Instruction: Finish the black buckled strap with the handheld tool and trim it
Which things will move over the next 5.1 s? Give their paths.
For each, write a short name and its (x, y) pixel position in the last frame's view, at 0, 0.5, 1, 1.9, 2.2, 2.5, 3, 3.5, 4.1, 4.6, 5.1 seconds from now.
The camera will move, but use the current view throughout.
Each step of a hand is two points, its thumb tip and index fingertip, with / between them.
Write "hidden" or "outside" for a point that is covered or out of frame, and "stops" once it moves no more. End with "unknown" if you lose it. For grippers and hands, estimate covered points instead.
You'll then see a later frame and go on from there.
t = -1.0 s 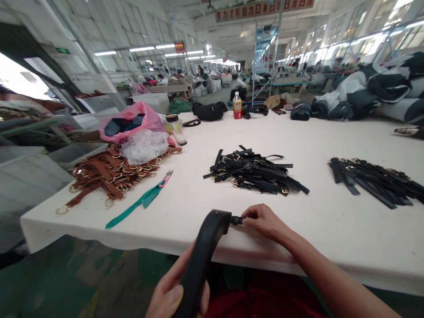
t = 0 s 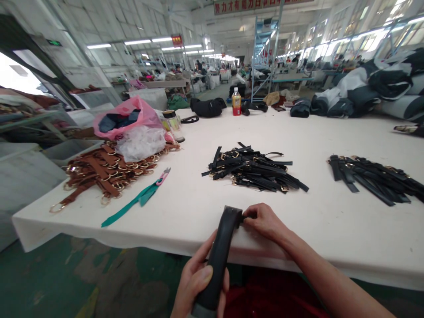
black handheld trimmer with gray hose: (220, 249) (208, 251) (208, 244) (205, 251) (209, 248) (207, 246) (198, 247) (191, 263) (178, 317) outside (204, 284)
left hand: (212, 262)/(217, 231) (196, 262)/(205, 233) (200, 249)/(208, 224) (190, 267)/(203, 237) (196, 261)/(207, 233) (195, 256)/(204, 231) (185, 257)/(197, 236) (177, 274)/(189, 243) outside/(187, 317) outside/(203, 309) (193, 282)/(203, 282)

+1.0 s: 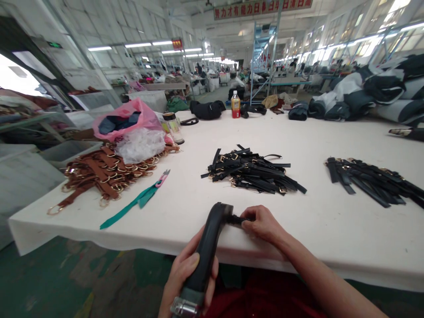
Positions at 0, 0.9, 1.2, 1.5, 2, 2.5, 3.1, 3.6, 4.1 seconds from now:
black handheld trimmer with gray hose: (208, 245) (205, 252) (209, 248) (207, 247) (198, 248) (191, 264) (178, 317) outside (203, 286)
left hand: (200, 250)/(208, 225) (191, 267)/(203, 238) (196, 262)/(207, 234) (195, 256)/(204, 232) (185, 258)/(197, 237) (177, 274)/(189, 244) outside/(188, 317) outside/(203, 310) (193, 283)/(202, 284)

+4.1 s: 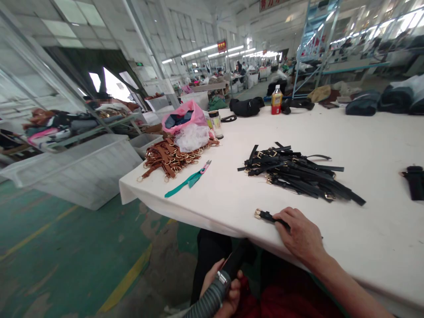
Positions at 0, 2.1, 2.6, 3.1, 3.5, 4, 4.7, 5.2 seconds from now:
black strap with gold buckle: (278, 222) (278, 224) (278, 223) (267, 218) (268, 217) (265, 215) (264, 216) (282, 224)
pink thread snips with teal ribbon: (203, 170) (203, 170) (205, 167) (218, 187) (242, 214) (248, 216) (249, 216) (238, 205)
left hand: (225, 258)/(233, 261) (203, 202)/(200, 193) (211, 170)/(207, 168) (221, 186)/(220, 188) (241, 216)/(248, 214) (248, 216)/(255, 217) (250, 215)/(256, 222) (238, 205)/(245, 203)
right hand: (279, 222)/(274, 220) (278, 227)/(272, 223) (273, 223)/(268, 215) (266, 214)/(267, 222) (265, 211)/(268, 217) (263, 210)/(268, 218) (262, 212)/(266, 219) (303, 212)/(315, 230)

